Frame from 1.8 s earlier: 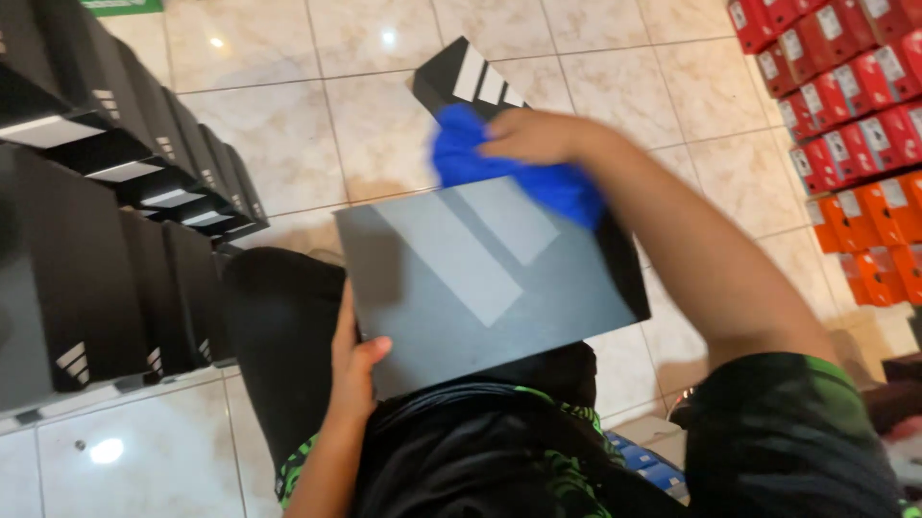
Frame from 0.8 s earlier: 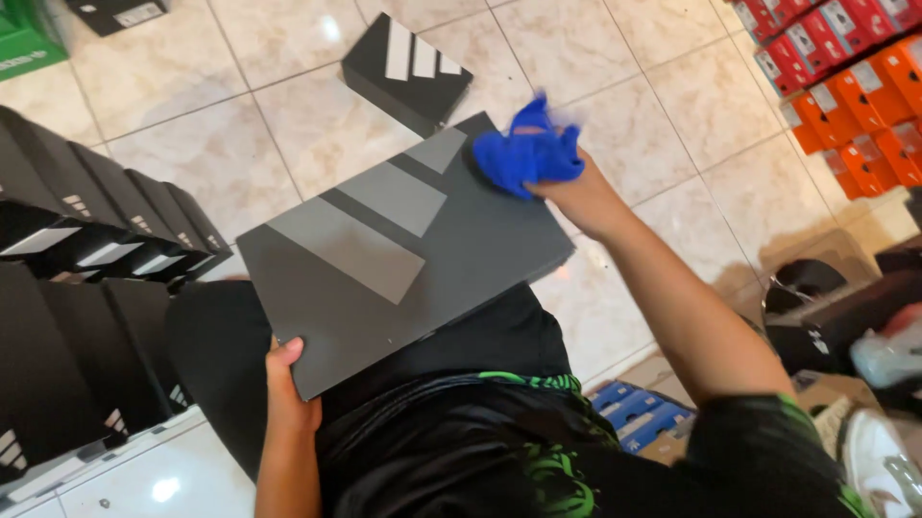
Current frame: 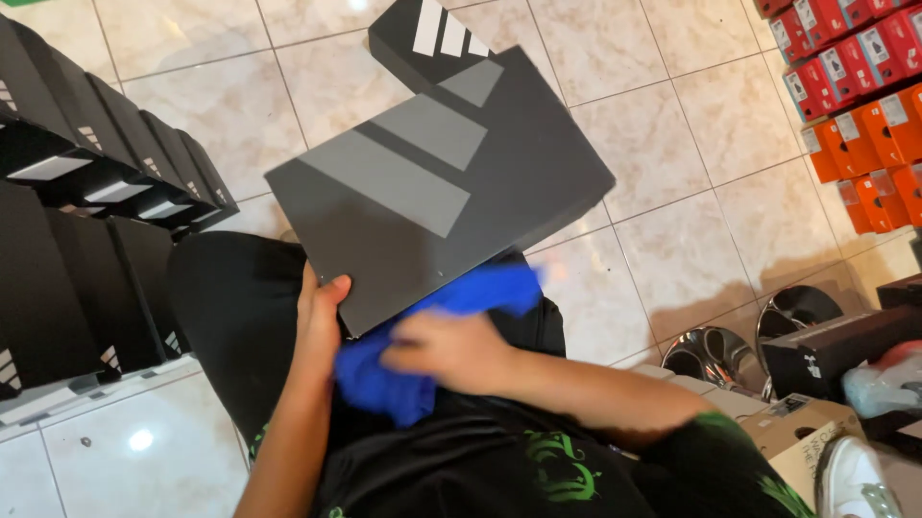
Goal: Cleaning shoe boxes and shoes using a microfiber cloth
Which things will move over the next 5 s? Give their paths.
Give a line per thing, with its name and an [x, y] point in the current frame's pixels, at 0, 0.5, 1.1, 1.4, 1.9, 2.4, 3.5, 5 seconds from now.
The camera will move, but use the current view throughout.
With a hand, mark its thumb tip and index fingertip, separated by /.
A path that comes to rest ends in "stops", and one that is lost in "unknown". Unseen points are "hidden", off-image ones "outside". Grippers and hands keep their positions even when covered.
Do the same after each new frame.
blue microfiber cloth: [425, 334] [420, 295] [430, 272] [431, 233] [320, 264] [313, 387] [307, 285] [592, 333]
black shoe box with gray stripes: [439, 187] [453, 199] [466, 217] [462, 212] [464, 211] [471, 248] [455, 292] [465, 288]
left hand: [344, 278]/[324, 240] [352, 283]/[333, 237] [351, 286]/[247, 228] [452, 312]/[468, 289] [309, 222]/[347, 191] [308, 320]/[326, 305] [300, 205]/[312, 203] [622, 330]/[636, 322]
right hand: [400, 359]/[397, 350] [485, 232]/[476, 215] [491, 177]/[487, 119] [493, 177]/[485, 118] [489, 176]/[489, 120] [501, 191]/[519, 123] [758, 384]/[758, 286] [666, 486]/[706, 464]

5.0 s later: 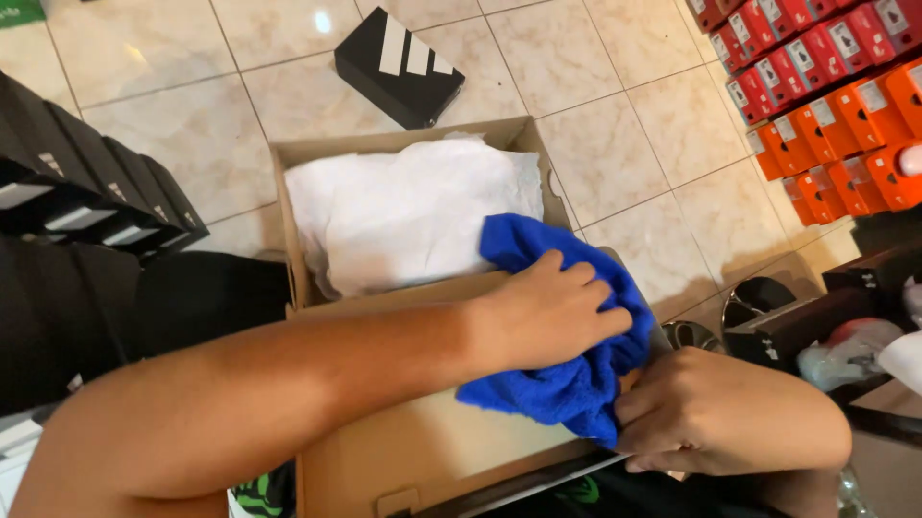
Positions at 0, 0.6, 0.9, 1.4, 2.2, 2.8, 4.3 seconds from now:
blue microfiber cloth: [565, 338] [321, 417] [247, 256] [322, 319] [314, 337] [239, 247] outside
black shoe box with gray stripes: [439, 302] [450, 308] [476, 294] [492, 233] [469, 250] [388, 182] outside
left hand: [592, 333]/[604, 324] [192, 435]/[202, 396] [151, 239]/[156, 250] [294, 274]/[328, 229] [324, 245]/[327, 226] [255, 143]/[260, 148] outside
right hand: [638, 478]/[673, 454] [654, 450]/[643, 437] [743, 359]/[719, 336] [570, 77]/[555, 74] [549, 129]/[555, 102] [496, 130]/[505, 124] outside

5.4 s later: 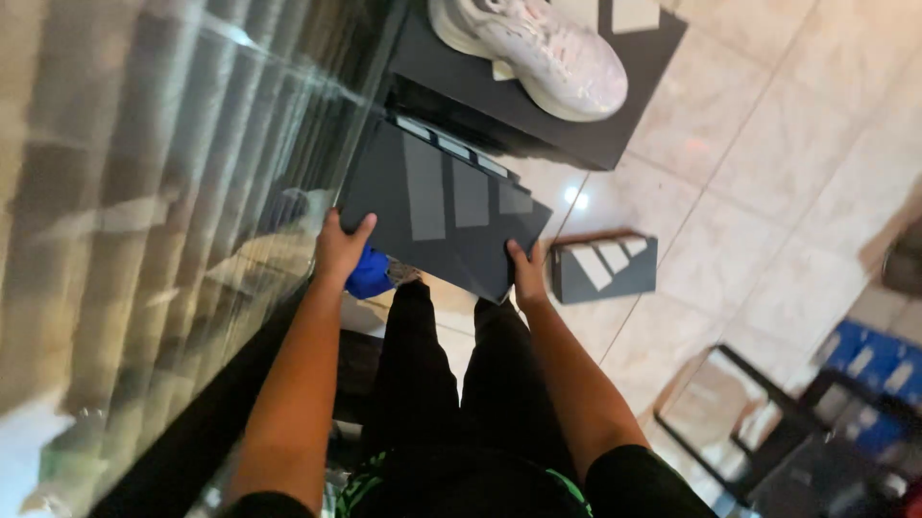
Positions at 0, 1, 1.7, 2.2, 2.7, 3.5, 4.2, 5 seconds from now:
blue microfiber cloth: [369, 273] [579, 369] [628, 278] [682, 323] [645, 379] [560, 302] outside outside
black shoe box with gray stripes: [444, 209] [426, 200] [426, 200] [426, 200] [426, 200] hidden hidden hidden
black shoe box with white stripes: [604, 268] [604, 268] [590, 267] [643, 285] [593, 319] [465, 219] hidden hidden
left hand: [373, 218]/[341, 207] [580, 342]/[576, 343] [561, 268]/[548, 265] [607, 266]/[577, 257] [549, 286]/[493, 264] [404, 174]/[375, 146] outside outside
right hand: [508, 239]/[523, 226] [571, 376]/[570, 347] [635, 272]/[628, 267] [695, 309]/[686, 312] [674, 356]/[662, 337] [593, 294]/[593, 286] outside/[712, 516] outside

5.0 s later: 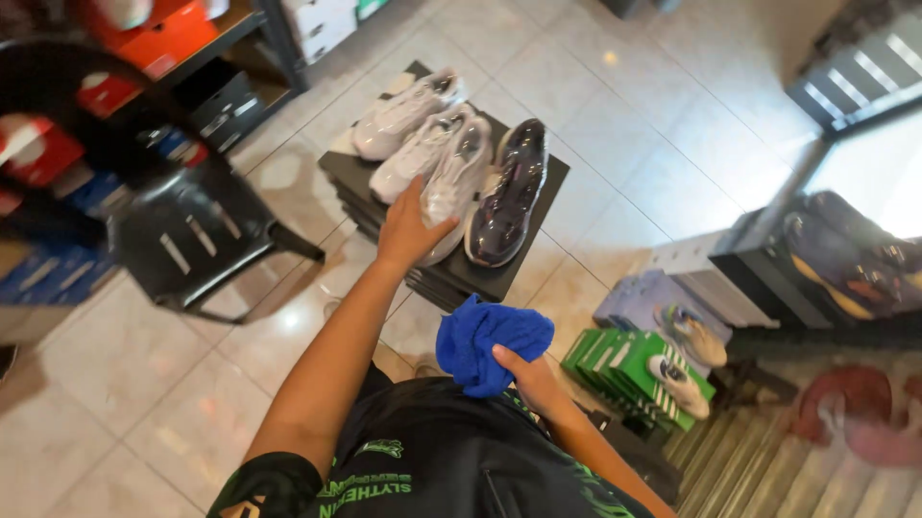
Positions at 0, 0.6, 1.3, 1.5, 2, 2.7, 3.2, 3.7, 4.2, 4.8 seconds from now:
blue microfiber cloth: [490, 342] [360, 236] [446, 406] [271, 439] [275, 376] [142, 384] [203, 429] outside outside outside
white sneaker: [454, 184] [367, 213] [289, 384] [264, 327] [93, 305] [54, 365] [118, 315] [185, 442] outside outside
left hand: [456, 219]/[421, 180] [362, 293]/[368, 234] [278, 394]/[326, 356] [257, 360]/[305, 319] [146, 277]/[223, 271] [102, 368]/[200, 311] [154, 286]/[241, 284] [211, 401]/[279, 385] outside outside
right hand: [500, 354]/[503, 330] [337, 253]/[347, 220] [407, 402]/[430, 390] [253, 419]/[286, 410] [234, 375]/[247, 359] [164, 387]/[176, 382] [185, 422]/[205, 409] [179, 496]/[226, 502] outside outside

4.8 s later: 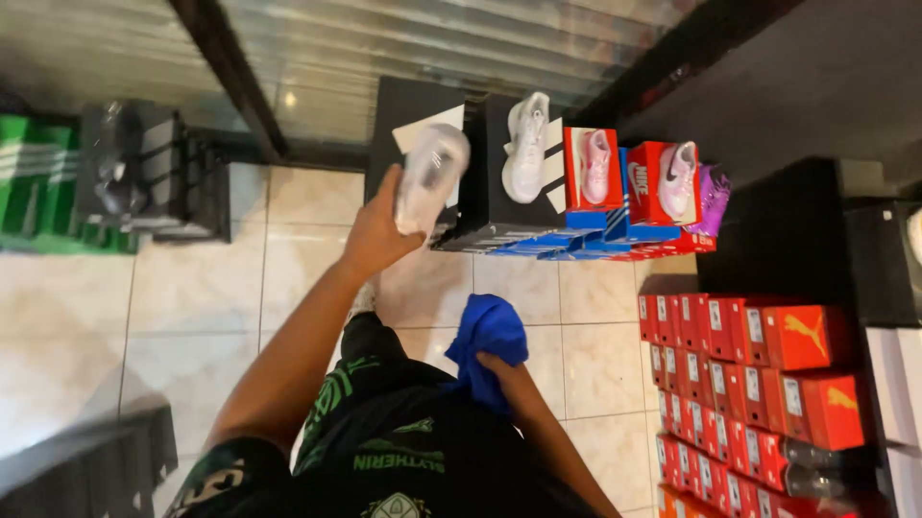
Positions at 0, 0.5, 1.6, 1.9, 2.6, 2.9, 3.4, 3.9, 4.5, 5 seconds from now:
blue microfiber cloth: [487, 342] [487, 293] [574, 195] [584, 154] [538, 210] [535, 212] [565, 200] [528, 157] [478, 159] [484, 223]
white sneaker: [429, 180] [425, 151] [418, 146] stops
left hand: [420, 240]/[399, 173] [422, 168]/[443, 181] [521, 165]/[502, 134] [527, 182]/[511, 147] [526, 171]/[516, 154] [519, 185]/[509, 164] [432, 155]/[392, 124] [440, 158]/[403, 145] [475, 119]/[460, 114] [478, 205]/[464, 205]
right hand: [478, 352]/[495, 339] [488, 280]/[501, 302] [573, 188]/[579, 189] [579, 149]/[587, 145] [535, 212]/[536, 203] [534, 217]/[531, 208] [562, 201]/[563, 187] [527, 170]/[532, 154] [467, 178]/[469, 164] [479, 238]/[467, 231]

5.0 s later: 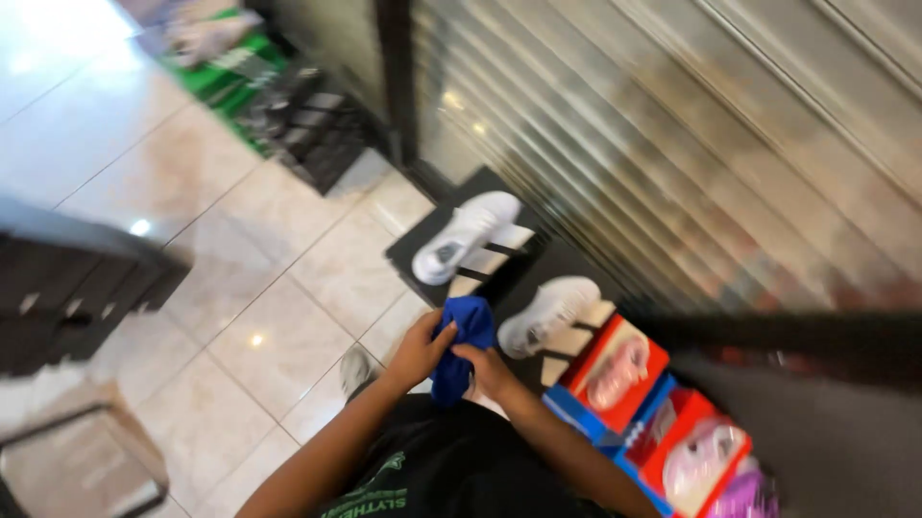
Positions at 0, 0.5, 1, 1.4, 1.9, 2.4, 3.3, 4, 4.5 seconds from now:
blue microfiber cloth: [461, 342] [289, 381] [116, 380] outside outside outside outside outside outside
left hand: [455, 325]/[451, 314] [248, 386]/[253, 376] [53, 398]/[60, 394] outside outside outside outside outside outside
right hand: [453, 350]/[453, 335] [304, 390]/[299, 366] [151, 380]/[153, 360] outside outside outside outside outside outside

